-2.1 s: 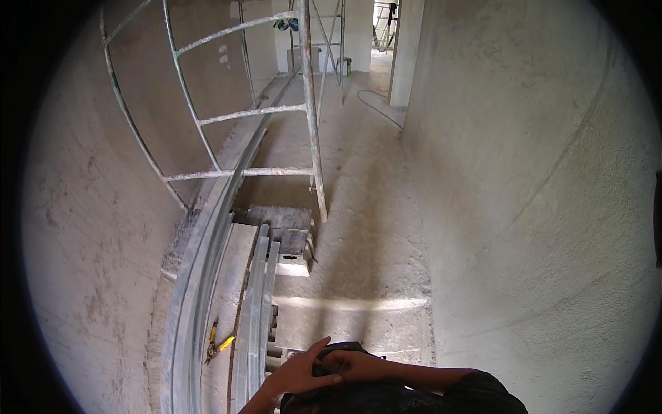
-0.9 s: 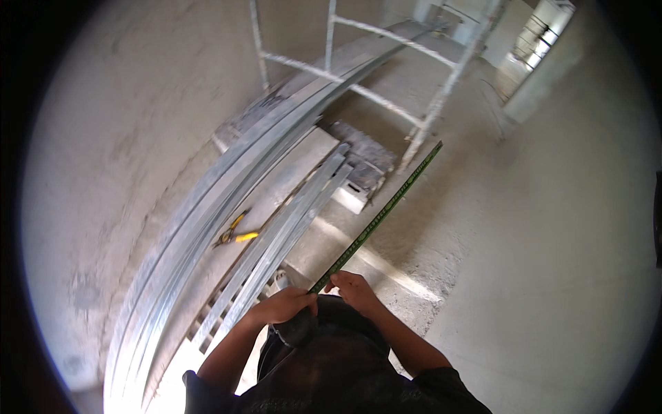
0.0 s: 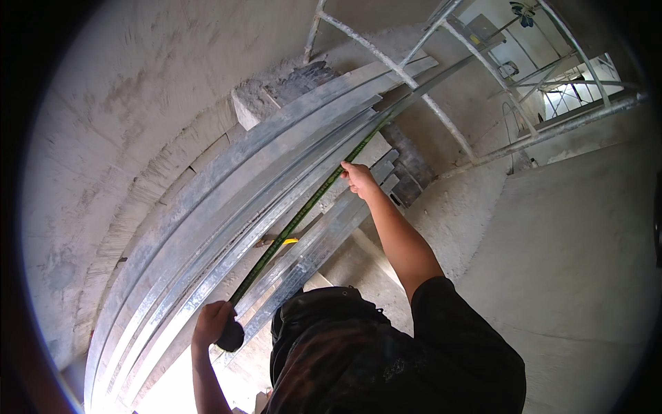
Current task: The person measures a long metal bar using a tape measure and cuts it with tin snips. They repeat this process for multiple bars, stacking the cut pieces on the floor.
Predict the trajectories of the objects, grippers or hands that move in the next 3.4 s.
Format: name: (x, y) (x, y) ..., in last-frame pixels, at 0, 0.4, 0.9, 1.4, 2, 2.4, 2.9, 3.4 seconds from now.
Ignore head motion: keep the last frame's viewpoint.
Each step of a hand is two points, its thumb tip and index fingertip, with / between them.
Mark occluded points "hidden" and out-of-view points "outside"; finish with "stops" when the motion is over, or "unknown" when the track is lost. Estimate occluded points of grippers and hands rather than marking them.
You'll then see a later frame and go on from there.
black tape measure with green blade: (229, 334) (285, 266) (202, 347) (268, 285) (218, 339) (245, 299) (263, 266) (224, 330)
left hand: (230, 305)/(233, 316) (281, 244)/(283, 252) (206, 318)/(206, 320) (270, 254)/(271, 267) (226, 310)/(225, 317) (250, 268)/(250, 282) (273, 243)/(264, 250) (226, 301)/(227, 313)
right hand: (341, 164)/(341, 174) (297, 224)/(298, 235) (334, 149)/(336, 155) (302, 215)/(302, 229) (346, 144)/(351, 150) (321, 184)/(323, 198) (305, 193)/(307, 200) (333, 160)/(334, 175)

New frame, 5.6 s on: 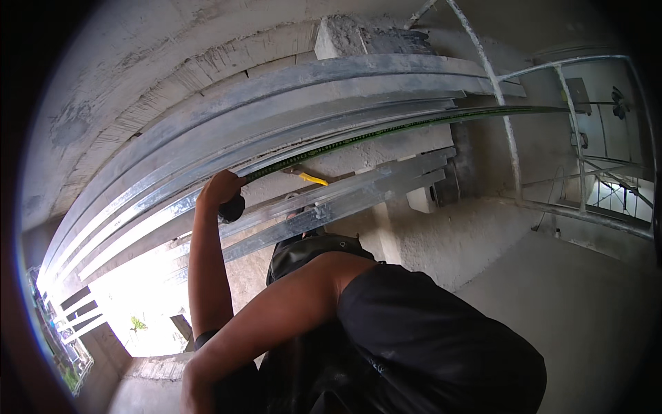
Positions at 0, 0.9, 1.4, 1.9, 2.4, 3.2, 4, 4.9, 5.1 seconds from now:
black tape measure with green blade: (232, 207) (225, 210) (210, 223) (219, 225) (222, 230) (212, 251) (218, 255) stops
long galvanized metal channel bar: (300, 151) (273, 166) (285, 167) (272, 177) (254, 188) (269, 189) (255, 193) stops
small red pencil: hidden hidden hidden hidden hidden (355, 158) (288, 181) stops
left hand: (247, 179)/(240, 188) (239, 182)/(235, 194) (223, 189)/(218, 207) (231, 195)/(227, 209) (233, 196)/(229, 210) (219, 221)/(215, 235) stops
right hand: outside (324, 161)/(323, 144) (409, 138)/(403, 117) (375, 143)/(374, 138) (320, 170)/(316, 153) (357, 155)/(354, 152) (284, 185)/(287, 182) stops

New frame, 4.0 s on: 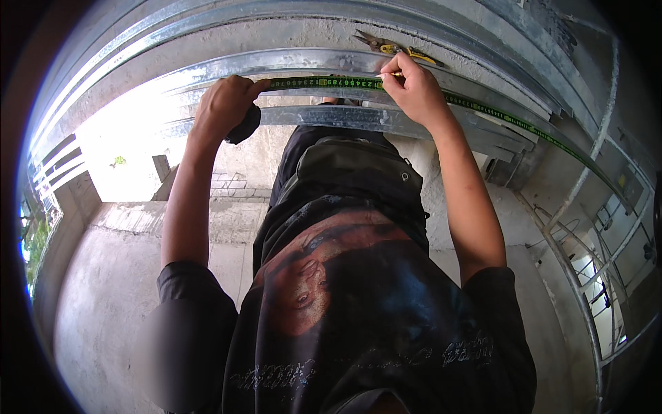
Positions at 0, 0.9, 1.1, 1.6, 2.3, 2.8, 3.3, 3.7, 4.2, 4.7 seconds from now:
black tape measure with green blade: (244, 123) (246, 125) (245, 125) (240, 120) (239, 98) (233, 99) (233, 97) (230, 98) (300, 139) (391, 170)
long galvanized metal channel bar: (341, 65) (341, 65) (344, 65) (346, 63) (339, 67) (340, 68) (342, 68) (341, 68) (453, 104) (453, 104)
small red pencil: (391, 75) (389, 76) (389, 76) (399, 68) (392, 51) (390, 54) (390, 54) (389, 55) (505, 190) (433, 254)
left hand: (265, 83)/(250, 97) (265, 85)/(249, 97) (265, 84)/(249, 98) (262, 77)/(247, 94) (265, 53)/(244, 72) (266, 55)/(246, 74) (267, 54)/(245, 73) (263, 58)/(242, 75) (347, 119)/(337, 111) (425, 160)/(413, 152)
right hand: (384, 76)/(388, 73) (383, 76)/(388, 72) (382, 75)/(388, 72) (394, 67)/(398, 63) (386, 51)/(392, 50) (386, 52)/(392, 51) (385, 54)/(391, 53) (384, 53)/(390, 50) (504, 186)/(506, 187) (434, 253)/(434, 253)

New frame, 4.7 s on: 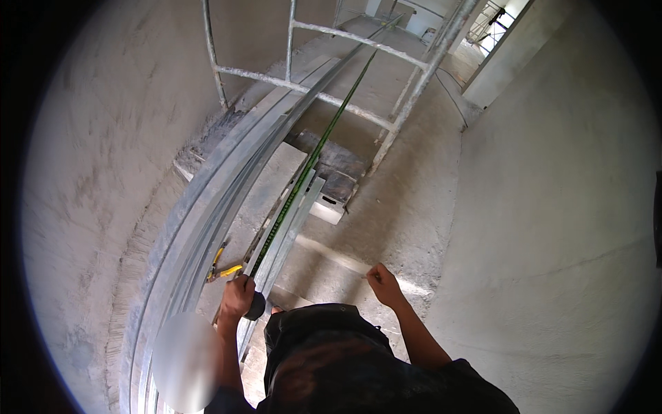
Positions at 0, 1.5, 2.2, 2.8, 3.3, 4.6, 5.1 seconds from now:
black tape measure with green blade: (253, 305) (272, 337) (274, 347) (270, 359) (259, 283) hidden (232, 226)
yellow-handled tin snips: (218, 268) (218, 268) (218, 268) (218, 268) (218, 268) (201, 271) (241, 289)
long galvanized metal channel bar: (253, 171) (253, 171) (253, 171) (253, 171) (253, 171) (154, 269) (156, 282)
small red pencil: (369, 276) (383, 282) (380, 279) (372, 279) (339, 280) hidden (248, 254)
left hand: (249, 281)/(248, 287) (270, 311)/(266, 317) (268, 321)/(266, 327) (271, 334)/(262, 340) (264, 265)/(257, 272) (191, 305)/(188, 303) (193, 292)/(207, 311)
right hand: (366, 276)/(369, 275) (382, 280)/(384, 280) (380, 278)/(381, 277) (372, 279)/(373, 278) (338, 280)/(336, 279) (234, 272)/(218, 250) (274, 296)/(278, 287)

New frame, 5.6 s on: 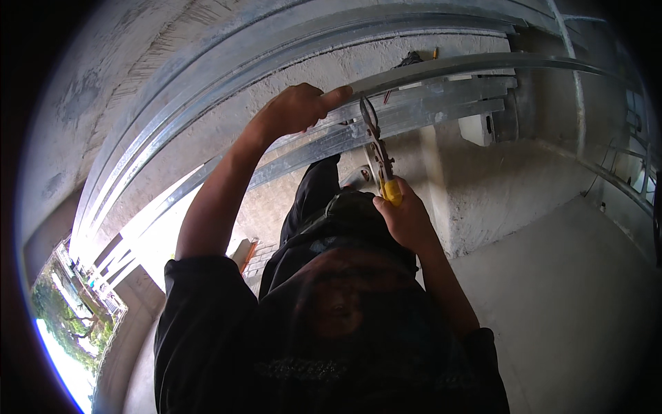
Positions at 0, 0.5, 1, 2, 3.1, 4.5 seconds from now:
yellow-handled tin snips: (382, 157) (377, 150) (376, 146) (375, 144) (382, 155) (384, 167)
long galvanized metal channel bar: (362, 88) (358, 87) (357, 87) (357, 94) (359, 90) (366, 110)
left hand: (350, 92)/(316, 121) (347, 97)/(322, 107) (353, 94)/(314, 114) (336, 108)/(322, 108) (349, 103)/(320, 107) (348, 126)/(333, 117)
right hand: (379, 198)/(386, 184) (377, 192)/(385, 178) (376, 188)/(383, 175) (372, 181)/(383, 184) (378, 191)/(387, 183) (382, 198)/(392, 192)

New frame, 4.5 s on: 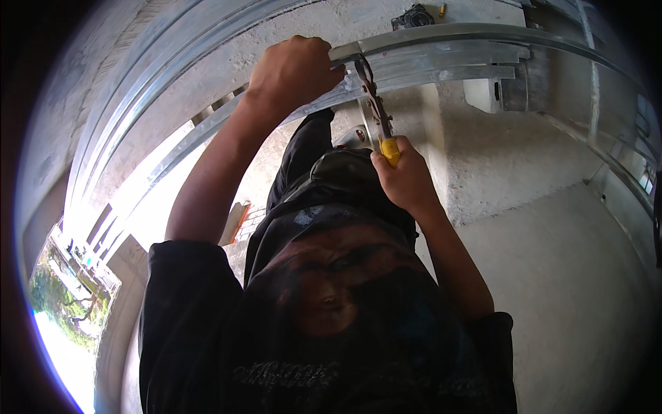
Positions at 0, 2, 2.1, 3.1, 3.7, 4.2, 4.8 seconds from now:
yellow-handled tin snips: (379, 113) (477, 280) (478, 280) (485, 284) (493, 291) (493, 284) (492, 276)
long galvanized metal channel bar: (359, 49) (553, 319) (553, 321) (552, 325) (549, 327) (548, 327) (548, 312)
left hand: (338, 69)/(321, 61) (533, 295)/(568, 318) (533, 296)/(569, 319) (530, 295)/(571, 320) (526, 297)/(568, 327) (525, 303)/(566, 325) (503, 295)/(561, 304)
right hand: (375, 152)/(388, 148) (440, 299)/(477, 281) (440, 299)/(478, 281) (452, 294)/(479, 284) (459, 306)/(489, 293) (460, 299)/(485, 287) (459, 291)/(482, 281)

